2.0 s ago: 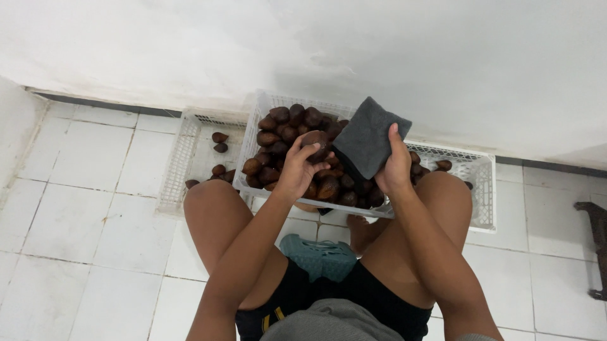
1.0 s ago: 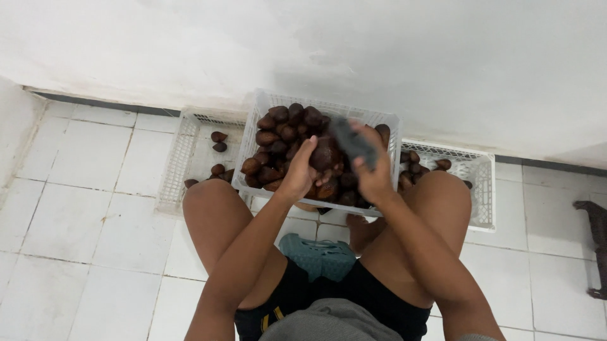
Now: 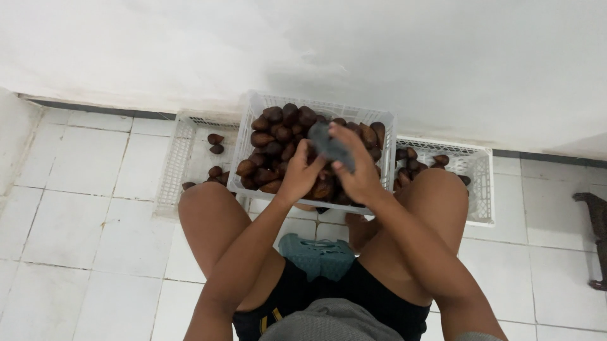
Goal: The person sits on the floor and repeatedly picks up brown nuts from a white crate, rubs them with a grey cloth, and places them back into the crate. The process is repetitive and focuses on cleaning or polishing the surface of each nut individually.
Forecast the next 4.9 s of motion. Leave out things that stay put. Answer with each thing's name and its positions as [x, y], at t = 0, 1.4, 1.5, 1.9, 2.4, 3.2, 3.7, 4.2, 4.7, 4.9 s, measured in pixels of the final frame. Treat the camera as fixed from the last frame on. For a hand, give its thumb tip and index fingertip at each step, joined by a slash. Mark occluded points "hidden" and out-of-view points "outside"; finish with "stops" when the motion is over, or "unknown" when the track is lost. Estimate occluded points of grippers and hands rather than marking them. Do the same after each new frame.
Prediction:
round brown nut: [317, 157] [326, 148] [324, 149] [321, 152] [322, 153] [324, 155] [332, 154] stops
grey cloth: [331, 147] [361, 139] [360, 139] [358, 139] [358, 140] [341, 146] [346, 145] [352, 145] [347, 141] [354, 141]
left hand: [325, 153]/[323, 149] [334, 163]/[316, 145] [334, 163]/[317, 144] [334, 164]/[325, 137] [338, 165]/[322, 143] [335, 157]/[326, 145] [331, 166]/[334, 144] [340, 165]/[328, 135] [340, 166]/[337, 147] [340, 165]/[337, 146]
right hand: [334, 162]/[330, 128] [380, 126]/[365, 127] [379, 125]/[362, 126] [380, 126]/[358, 129] [379, 125]/[359, 130] [348, 148]/[338, 128] [349, 124]/[339, 130] [361, 136]/[351, 132] [358, 122]/[345, 128] [371, 119]/[351, 126]

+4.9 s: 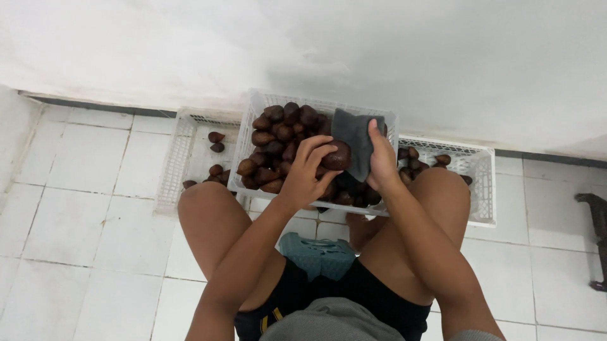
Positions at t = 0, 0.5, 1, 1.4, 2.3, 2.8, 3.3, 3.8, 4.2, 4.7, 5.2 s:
round brown nut: [335, 155] [334, 153] [326, 147] [323, 148] [325, 152] [325, 151] [322, 156] [319, 163] stops
grey cloth: [355, 140] [362, 139] [365, 142] [356, 155] [367, 155] [367, 150] [356, 162] [350, 163] stops
left hand: [341, 165]/[338, 146] [340, 166]/[335, 151] [331, 160]/[324, 141] [332, 161]/[325, 137] [332, 165]/[330, 144] [331, 164]/[327, 143] [320, 165]/[321, 143] [319, 164]/[328, 149] [315, 166]/[328, 146] [316, 166]/[327, 149] [317, 164]/[327, 151]
right hand: [373, 118]/[352, 125] [383, 122]/[363, 125] [364, 134]/[368, 124] [349, 160]/[354, 139] [359, 156]/[361, 145] [359, 150]/[360, 138] [341, 168]/[345, 154] [335, 167]/[338, 154] stops

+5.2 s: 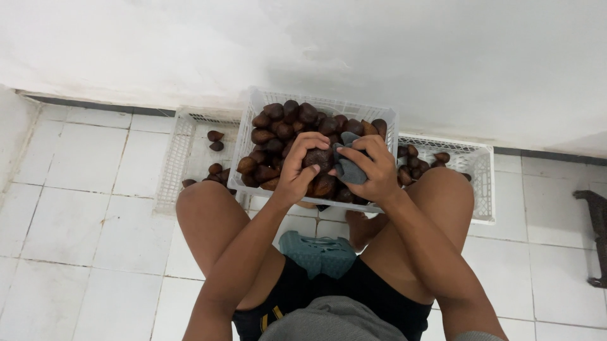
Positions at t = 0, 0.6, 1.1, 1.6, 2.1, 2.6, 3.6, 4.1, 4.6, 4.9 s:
grey cloth: [349, 160] [348, 160] [348, 160] [348, 160] [348, 160] [347, 160] [364, 155] [354, 160] stops
left hand: [317, 160]/[327, 147] [317, 158]/[327, 147] [316, 161]/[327, 150] [310, 156]/[327, 148] [318, 158]/[327, 147] [322, 157]/[327, 148] [334, 163]/[328, 136] [336, 166]/[334, 140] [334, 169]/[338, 145] [334, 168]/[339, 145]
right hand: [334, 164]/[337, 149] [334, 164]/[337, 149] [334, 165]/[337, 150] [334, 164]/[337, 150] [334, 164]/[338, 150] [335, 162]/[337, 149] [350, 151]/[351, 147] [339, 159]/[342, 158] stops

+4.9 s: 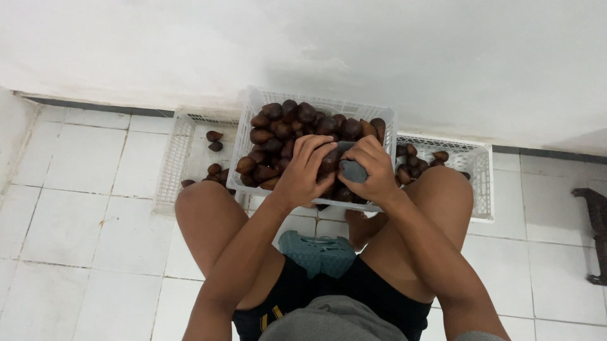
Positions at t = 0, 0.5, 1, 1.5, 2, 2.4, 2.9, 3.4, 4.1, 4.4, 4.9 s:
round brown nut: [326, 160] [327, 160] [327, 158] [321, 161] [321, 161] [320, 160] [318, 160] [316, 159] [317, 158] [321, 154] [315, 150]
grey cloth: [351, 163] [350, 164] [363, 156] [357, 158] [355, 160] [353, 161] [350, 163] [347, 164] [345, 164] [347, 165] [378, 140]
left hand: [333, 167]/[338, 144] [333, 168]/[338, 144] [338, 171]/[335, 141] [327, 162]/[330, 147] [324, 162]/[329, 151] [326, 165]/[327, 144] [322, 165]/[326, 145] [319, 164]/[323, 147] [321, 168]/[324, 143] [324, 155]/[325, 141] [305, 137]/[312, 133]
right hand: [337, 162]/[342, 160] [337, 163]/[343, 161] [357, 150]/[353, 152] [348, 154]/[345, 155] [343, 157]/[344, 157] [339, 159]/[340, 157] [336, 163]/[337, 155] [330, 170]/[334, 151] [331, 169]/[328, 158] [332, 170]/[333, 145] [375, 131]/[382, 120]

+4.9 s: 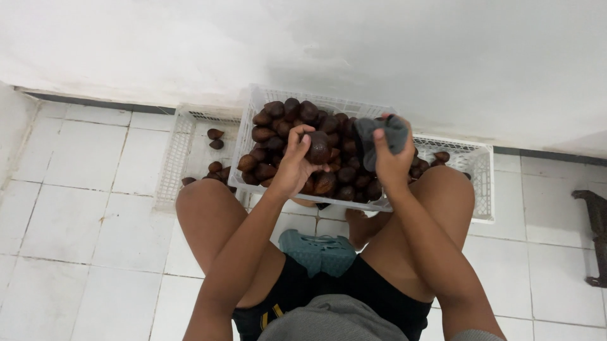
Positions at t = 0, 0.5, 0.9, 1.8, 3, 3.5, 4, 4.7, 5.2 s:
round brown nut: [317, 148] [322, 148] [322, 151] [323, 158] [323, 143] [324, 145] [321, 145] [309, 131] [315, 134]
grey cloth: [379, 138] [380, 132] [325, 154] [335, 145] [359, 141] [355, 142] stops
left hand: [307, 134]/[314, 131] [316, 139]/[315, 139] [318, 146]/[324, 137] [335, 165]/[324, 154] [319, 154]/[316, 125] [318, 153]/[309, 129] [305, 146]/[312, 131] [291, 127]/[302, 119] [297, 127]/[305, 126]
right hand: [377, 129]/[384, 118] [378, 135]/[392, 115] [310, 168]/[322, 130] [331, 147]/[326, 139] [371, 120]/[362, 125] [363, 122]/[354, 127] [363, 122]/[353, 126] stops

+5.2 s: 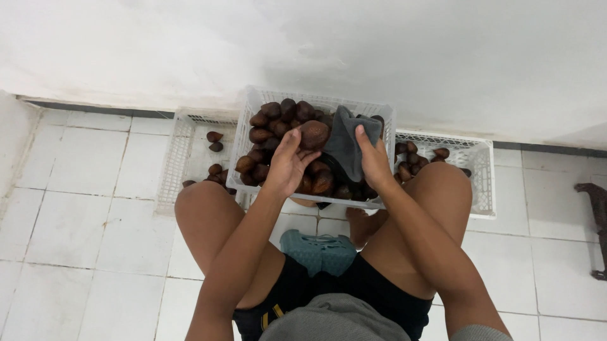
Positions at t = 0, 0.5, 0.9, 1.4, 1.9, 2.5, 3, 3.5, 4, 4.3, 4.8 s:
round brown nut: [313, 134] [321, 136] [340, 157] [324, 150] [333, 156] [322, 155] [314, 155] [319, 155] [321, 160] [313, 152] [313, 168]
grey cloth: [351, 141] [352, 136] [348, 142] [348, 143] [354, 133] [346, 136] [375, 129] [338, 151] [345, 141] [357, 138] [354, 150]
left hand: [295, 129]/[303, 127] [309, 136]/[314, 138] [335, 164]/[333, 144] [323, 147]/[322, 133] [324, 147]/[333, 136] [312, 142]/[324, 140] [312, 141]/[321, 140] [299, 133]/[327, 145] [303, 133]/[334, 142] [305, 131]/[319, 134] [306, 140]/[327, 155]
right hand: [361, 126]/[353, 125] [348, 146]/[357, 113] [351, 124]/[345, 131] [339, 157]/[348, 119] [371, 115]/[368, 125] [358, 115]/[350, 124] [406, 118]/[384, 115] [327, 170]/[336, 134] [353, 117]/[350, 127] [371, 124]/[367, 127] [347, 164]/[353, 132]

